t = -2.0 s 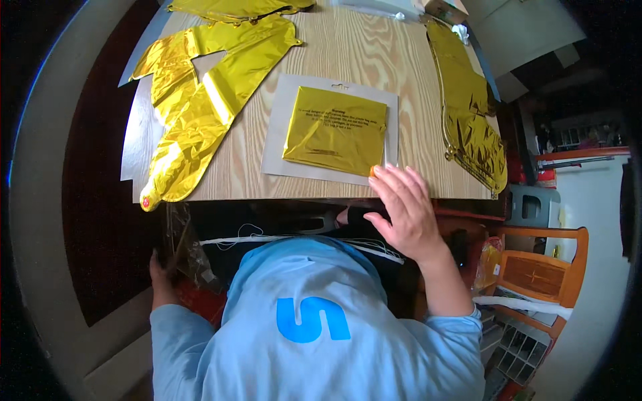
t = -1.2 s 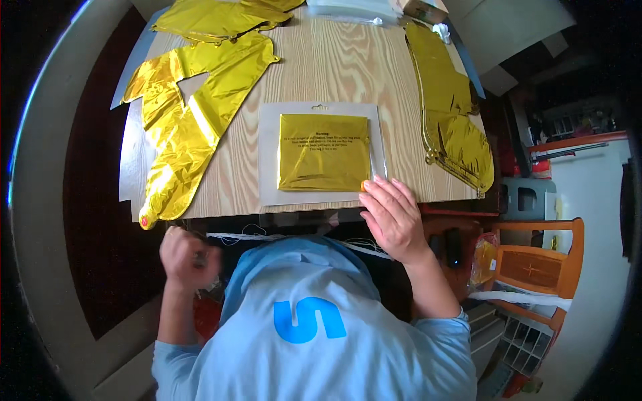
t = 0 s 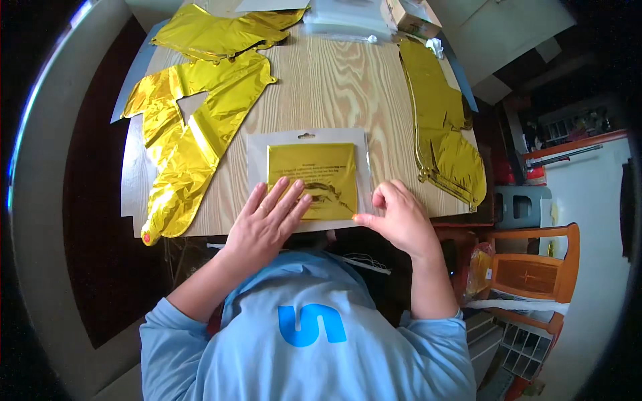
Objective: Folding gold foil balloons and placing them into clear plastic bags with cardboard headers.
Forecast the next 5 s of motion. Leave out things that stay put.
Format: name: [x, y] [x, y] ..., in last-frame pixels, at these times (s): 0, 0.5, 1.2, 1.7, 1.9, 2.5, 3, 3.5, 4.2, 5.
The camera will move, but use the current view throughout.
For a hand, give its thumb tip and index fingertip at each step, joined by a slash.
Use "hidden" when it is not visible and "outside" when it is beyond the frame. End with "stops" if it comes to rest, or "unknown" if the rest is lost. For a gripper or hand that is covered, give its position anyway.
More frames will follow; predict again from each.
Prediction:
bagged gold foil balloon with cardboard header: [310, 180] [355, 228] [381, 155] [495, 225] hidden hidden hidden hidden hidden hidden
left hand: [290, 226]/[310, 195] [308, 263]/[337, 252] [318, 181]/[315, 157] [280, 273]/[286, 255] [282, 273]/[286, 258] [284, 264]/[288, 246] [224, 183]/[220, 158] [226, 192]/[213, 157] [301, 191]/[318, 156] [305, 174]/[326, 157]
right hand: [363, 217]/[382, 202] [387, 195]/[387, 197] [421, 135]/[412, 131] [516, 215]/[515, 218] [478, 197]/[477, 198] [446, 196]/[447, 195] [439, 97]/[437, 86] [310, 7]/[316, 0] outside outside

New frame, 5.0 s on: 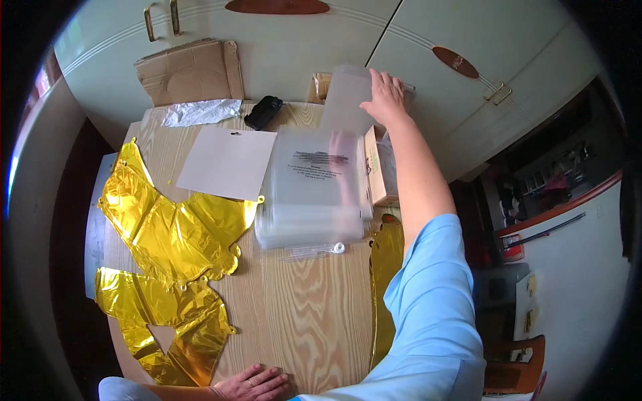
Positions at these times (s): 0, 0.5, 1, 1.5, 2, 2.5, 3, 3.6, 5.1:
thick stack of grey cardboard header cards: [356, 98] [357, 98] [375, 87] outside outside outside outside outside outside
left hand: [274, 397]/[289, 386] [272, 398]/[287, 386] outside/[285, 384] outside outside outside outside/[255, 391] outside outside
right hand: [365, 102]/[372, 72] [369, 105]/[373, 87] [414, 96]/[417, 73] [318, 393]/[317, 385] outside/[363, 379] outside/[326, 379] outside/[314, 386] outside outside

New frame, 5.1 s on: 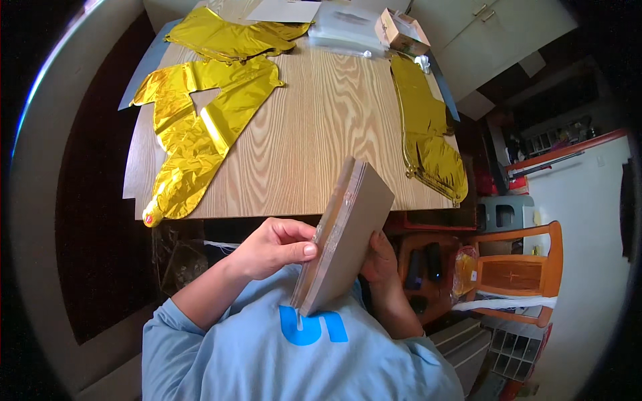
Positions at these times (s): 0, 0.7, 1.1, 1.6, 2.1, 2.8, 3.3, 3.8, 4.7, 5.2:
thick stack of grey cardboard header cards: [343, 236] [331, 236] [333, 238] [331, 241] [329, 237] [301, 245] [297, 255] [297, 260] [303, 260] [301, 252]
thin batch of grey cardboard header cards: [326, 229] [298, 220] [281, 211] [272, 205] [268, 205] [238, 227] [243, 249] [243, 254] [251, 256] [247, 248]
left hand: [309, 247]/[324, 238] [279, 244]/[281, 241] [266, 235]/[266, 233] [263, 230]/[265, 220] [260, 233]/[262, 220] [226, 264]/[234, 247] [226, 291]/[244, 263] [222, 306]/[260, 259] [244, 296]/[252, 278] [225, 278]/[220, 274]
right hand: [376, 234]/[356, 215] [362, 239]/[347, 222] [368, 246]/[364, 231] [362, 253]/[362, 235] [362, 254]/[363, 242] [342, 249]/[338, 226] [338, 250]/[329, 228] stops

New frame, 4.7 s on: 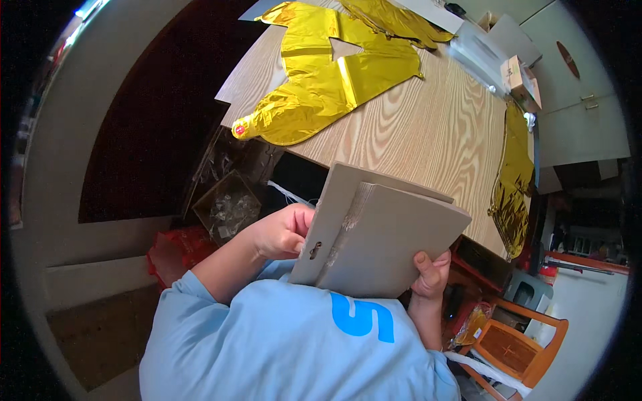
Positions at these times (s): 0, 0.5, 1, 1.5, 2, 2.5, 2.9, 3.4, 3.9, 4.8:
thick stack of grey cardboard header cards: [386, 243] [380, 235] [414, 230] [398, 222] [430, 211] [447, 185] [485, 171] [460, 171] [457, 163] [442, 226]
thin batch of grey cardboard header cards: [331, 216] [325, 207] [384, 201] [357, 188] [412, 154] [425, 106] [408, 18] [431, 6] [433, 12] [433, 12]
left hand: [312, 252]/[329, 237] [290, 226]/[286, 219] [223, 222]/[220, 221] [299, 201]/[308, 188] [375, 199]/[389, 196] [410, 124]/[409, 113] [377, 1]/[378, 3] outside outside [412, 201]/[415, 213]
right hand: [418, 257]/[421, 229] [418, 252]/[417, 229] [445, 246]/[445, 225] [431, 242]/[433, 220] [450, 235]/[452, 215] [473, 211]/[470, 196] [505, 188]/[499, 174] [485, 182]/[481, 173] [482, 176]/[478, 170] [460, 239]/[447, 209]

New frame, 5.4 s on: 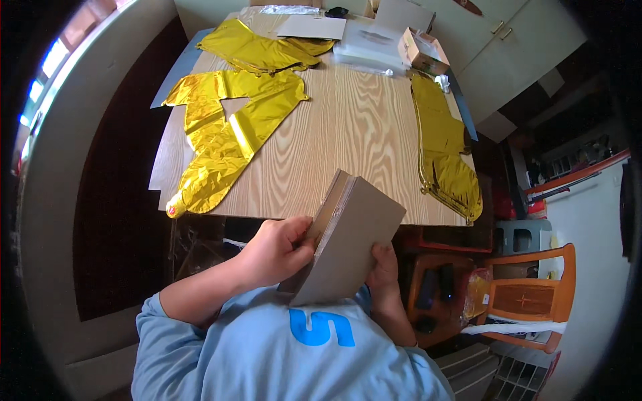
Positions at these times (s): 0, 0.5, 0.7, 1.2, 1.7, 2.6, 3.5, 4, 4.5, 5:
thick stack of grey cardboard header cards: [349, 241] [341, 252] [343, 254] [341, 262] [332, 256] [316, 252] [324, 211] [355, 173] [369, 180] [368, 174]
thin batch of grey cardboard header cards: [326, 213] [312, 194] [310, 192] [325, 204] [292, 204] [271, 208] [292, 163] [311, 96] [307, 28] [311, 29]
left hand: [308, 242]/[307, 241] [279, 231]/[283, 228] [281, 232]/[282, 229] [281, 226]/[277, 226] [254, 241]/[270, 232] [235, 258]/[237, 253] [253, 206]/[281, 207] [272, 104]/[273, 99] [285, 22]/[287, 17] [327, 39]/[321, 39]
right hand: [376, 244]/[365, 223] [371, 258]/[366, 240] [372, 262]/[371, 247] [366, 276]/[369, 265] [366, 260]/[365, 251] [350, 256]/[346, 237] [357, 222]/[356, 202] [385, 189]/[384, 176] [393, 192]/[398, 181] [396, 190]/[396, 183]

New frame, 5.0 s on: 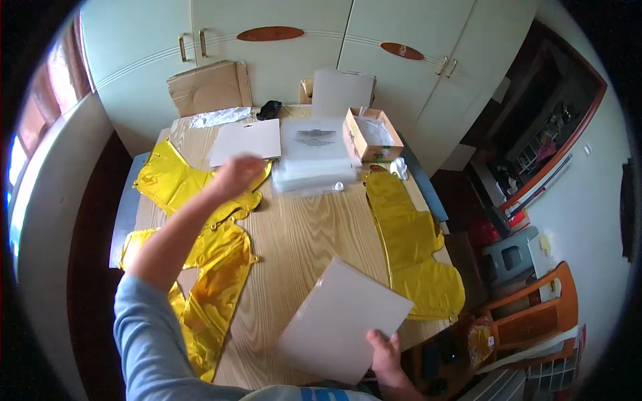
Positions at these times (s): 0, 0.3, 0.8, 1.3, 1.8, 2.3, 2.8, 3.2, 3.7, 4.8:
thick stack of grey cardboard header cards: [343, 321] [340, 339] [329, 399] outside outside outside [335, 400] [339, 398] [336, 399] outside
left hand: [270, 169]/[265, 166] [297, 333]/[306, 320] outside/[298, 398] outside outside outside outside/[283, 400] outside/[282, 391] [278, 393]/[281, 380] outside
right hand: [373, 333]/[373, 321] [369, 346]/[370, 322] [361, 395]/[354, 377] outside/[353, 376] [363, 397]/[354, 376] [368, 398]/[362, 380] outside/[368, 391] outside/[371, 390] outside/[366, 400] outside/[361, 385]

